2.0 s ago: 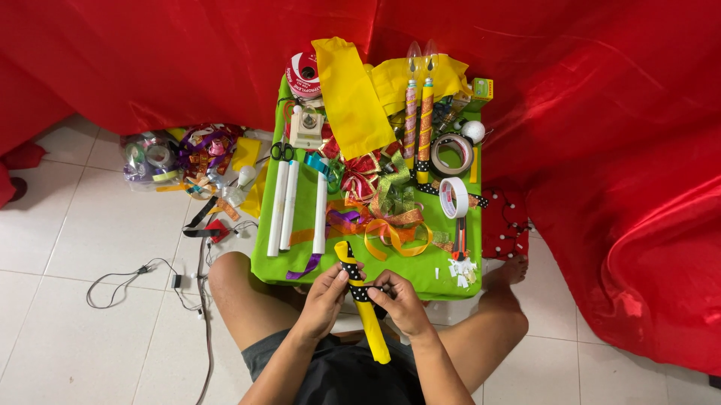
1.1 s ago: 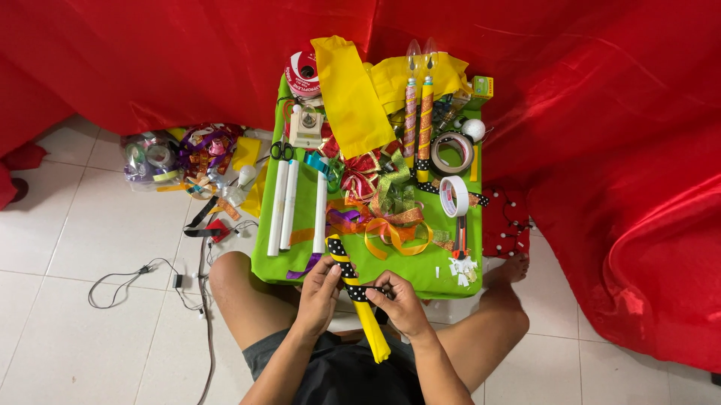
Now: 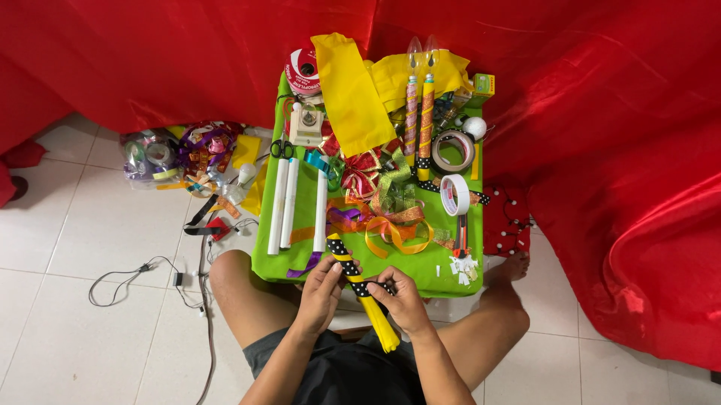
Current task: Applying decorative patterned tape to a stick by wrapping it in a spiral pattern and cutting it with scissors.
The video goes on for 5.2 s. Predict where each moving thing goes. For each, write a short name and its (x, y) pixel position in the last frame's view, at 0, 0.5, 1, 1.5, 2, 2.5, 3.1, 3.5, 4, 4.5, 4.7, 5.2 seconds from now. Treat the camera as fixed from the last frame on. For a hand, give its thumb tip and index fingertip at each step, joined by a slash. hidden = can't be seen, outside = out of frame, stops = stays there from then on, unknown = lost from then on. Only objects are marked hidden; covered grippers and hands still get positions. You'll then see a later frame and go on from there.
yellow stick wrapped in black polka-dot ribbon: (363, 292) (358, 294) (358, 295) (355, 287) (354, 281) (354, 282) (351, 275) (351, 274) (352, 268) (348, 268) (339, 267) (335, 279)
left hand: (339, 267)/(349, 254) (347, 271)/(349, 257) (336, 269)/(343, 250) (345, 271)/(341, 253) (340, 268)/(342, 246) (345, 273)/(342, 250) (349, 275)/(341, 243) (343, 272)/(338, 248) (365, 287)/(354, 249) (364, 293)/(357, 266) (355, 287)/(347, 259) (359, 302)/(355, 268)
right hand: (370, 289)/(379, 289) (368, 294)/(376, 292) (368, 296)/(378, 296) (366, 295)/(377, 294) (368, 293)/(378, 291) (370, 294)/(379, 294) (368, 295)/(375, 293) (368, 296)/(377, 295) (367, 292)/(375, 289) (372, 289)/(378, 281) (392, 282)/(377, 266) (381, 307)/(378, 283)

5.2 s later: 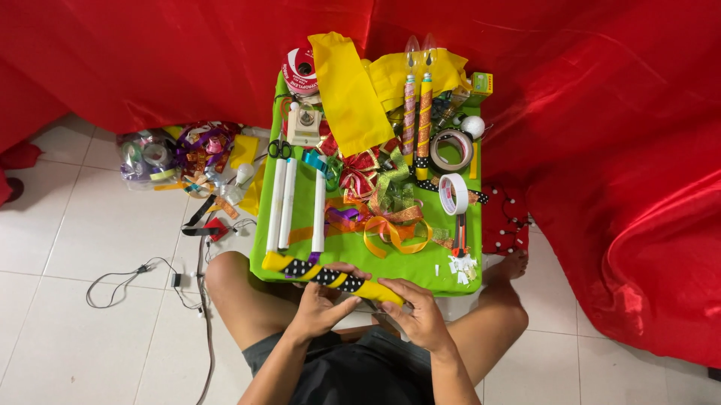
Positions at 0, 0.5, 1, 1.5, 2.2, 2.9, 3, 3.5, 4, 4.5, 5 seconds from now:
yellow stick wrapped in black polka-dot ribbon: (333, 279) (328, 295) (334, 272) (332, 283) (336, 286) (339, 260) (339, 258) (344, 236) (348, 233) (357, 229) (357, 226)
left hand: (358, 302)/(353, 269) (355, 312)/(351, 288) (356, 297)/(352, 268) (360, 307)/(358, 278) (360, 316)/(359, 282) (364, 279)/(352, 251) (362, 274)/(350, 249) (366, 257)/(346, 231) (365, 256)/(345, 227) (360, 249)/(350, 231) (349, 242)/(349, 234)
right hand: (381, 307)/(377, 283) (385, 321)/(382, 293) (381, 308)/(373, 283) (384, 312)/(376, 287) (375, 328)/(369, 302) (369, 295)/(374, 273) (368, 291)/(372, 270) (363, 274)/(369, 258) (361, 273)/(369, 255) (361, 271)/(369, 251) (361, 268)/(368, 248)

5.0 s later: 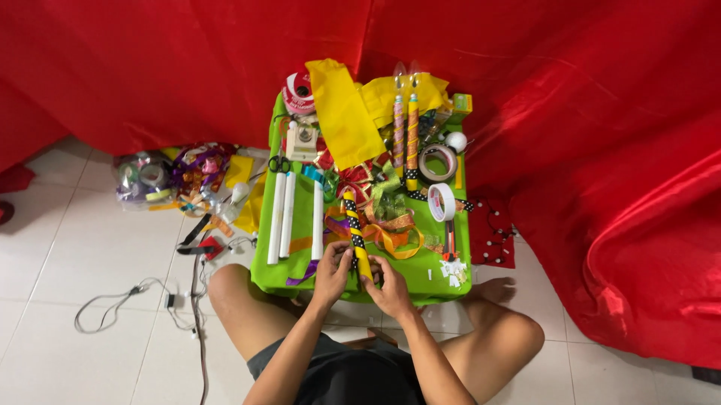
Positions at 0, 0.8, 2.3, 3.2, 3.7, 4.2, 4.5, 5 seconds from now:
white tape roll: (442, 202) (442, 202) (446, 204) (402, 260) (395, 262) (391, 265) (394, 269) (390, 275)
left hand: (349, 252)/(349, 244) (350, 250)/(354, 245) (351, 255)/(354, 250) (388, 284)/(381, 270) (381, 278)/(375, 269) (373, 280)/(371, 271) (373, 278)/(372, 273) (367, 281)/(367, 279)
right hand: (361, 277)/(368, 258) (364, 273)/(371, 256) (444, 217)/(463, 206) (400, 290)/(408, 269) (395, 289)/(395, 271) (391, 291)/(391, 272) (396, 294)/(394, 275) (395, 296)/(393, 275)

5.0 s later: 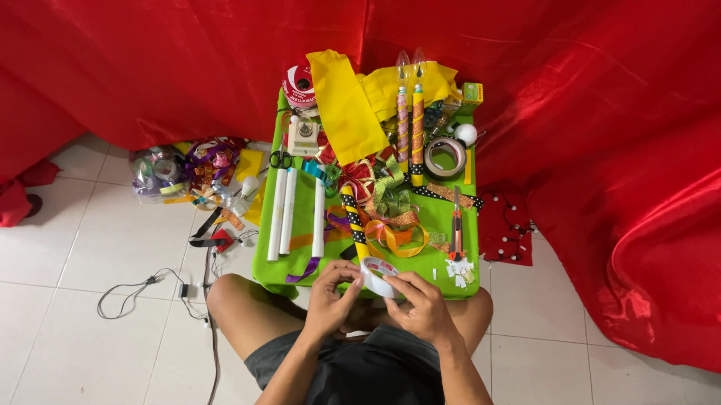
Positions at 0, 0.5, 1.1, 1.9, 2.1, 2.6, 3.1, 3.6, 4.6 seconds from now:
white tape roll: (381, 278) (377, 303) (369, 285) (353, 270) (341, 267) (342, 260) (333, 262) (332, 266) (348, 271)
orange and black utility knife: (456, 231) (456, 231) (457, 224) (471, 236) (461, 235) (382, 296) (375, 297) (367, 297) (380, 304)
left hand: (361, 283)/(361, 281) (365, 315)/(369, 303) (364, 309)/(367, 294) (350, 295)/(351, 280) (330, 282)/(339, 273) (329, 275)/(340, 274) (333, 282)/(331, 279) (335, 289)/(332, 281) (351, 302)/(349, 287)
right hand: (389, 299)/(385, 277) (391, 315)/(382, 291) (452, 234)/(470, 224) (474, 243)/(470, 223) (457, 254)/(462, 231) (394, 312)/(393, 293) (391, 311)/(387, 293) (383, 309)/(379, 295) (399, 315)/(394, 304)

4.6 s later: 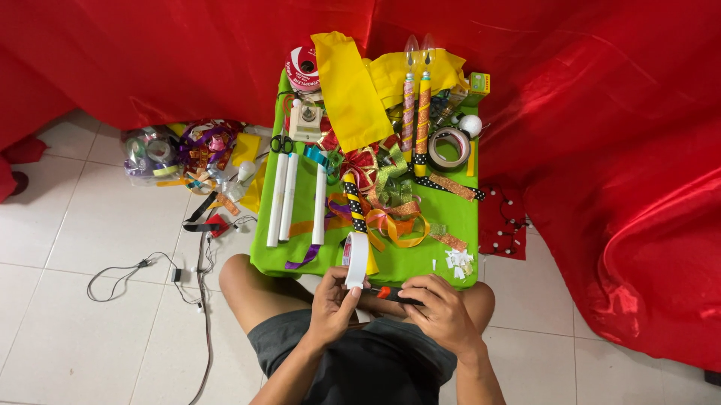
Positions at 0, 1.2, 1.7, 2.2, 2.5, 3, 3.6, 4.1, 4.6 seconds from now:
white tape roll: (356, 260) (349, 258) (355, 258) (339, 247) (379, 276) (430, 250) (450, 204) stops
orange and black utility knife: (392, 294) (385, 290) (387, 289) (437, 277) (426, 265) (472, 241) (449, 195) (411, 261) (401, 269)
small piece of white tape: hidden hidden hidden (342, 273) (376, 305) (375, 291) (355, 286) (368, 286) (378, 289)
left hand: (359, 291)/(357, 276) (354, 289)/(348, 280) (359, 288)/(353, 279) (343, 278)/(339, 261) (373, 311)/(377, 290) (375, 295)/(378, 271) (355, 289)/(349, 290) (368, 295)/(364, 288) (374, 300)/(373, 287)
right hand: (406, 306)/(403, 294) (395, 299)/(394, 291) (397, 298)/(395, 289) (430, 288)/(445, 275) (405, 284)/(405, 266) (447, 257)/(452, 246) (443, 206)/(449, 200) (399, 280)/(399, 273) (383, 295)/(390, 284)

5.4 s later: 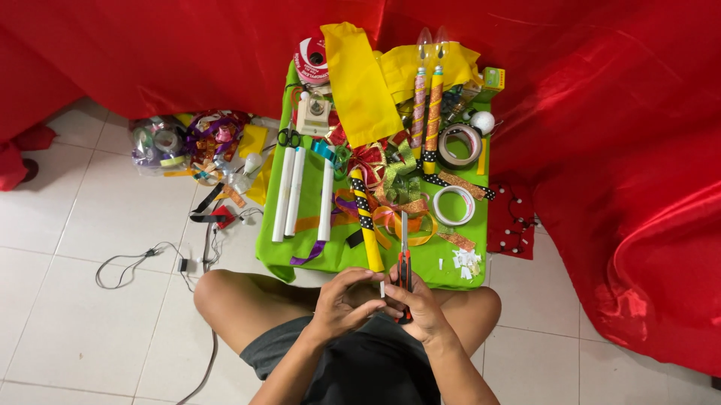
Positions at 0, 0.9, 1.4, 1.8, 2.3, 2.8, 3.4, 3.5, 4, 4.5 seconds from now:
orange and black utility knife: (404, 269) (402, 271) (401, 269) (397, 270) (398, 281) (390, 283) (391, 282) (390, 281) stops
small piece of white tape: (382, 289) (382, 290) (384, 290) (381, 288) (340, 256) (343, 256) stops
left hand: (383, 306)/(372, 273) (381, 299)/(374, 280) (383, 296)/(376, 282) (379, 293)/(375, 281) (338, 262)/(332, 248) (342, 264)/(333, 250) (352, 265)/(343, 252) (352, 264)/(344, 253) (351, 265)/(343, 258) (346, 262)/(334, 255)
right hand: (389, 290)/(394, 280) (389, 292)/(391, 281) (391, 292)/(390, 281) (400, 280)/(384, 278) (393, 289)/(398, 272) (391, 291)/(392, 275) (391, 289)/(394, 275) (389, 290)/(393, 275) (381, 286)/(384, 269) (383, 286)/(387, 272)

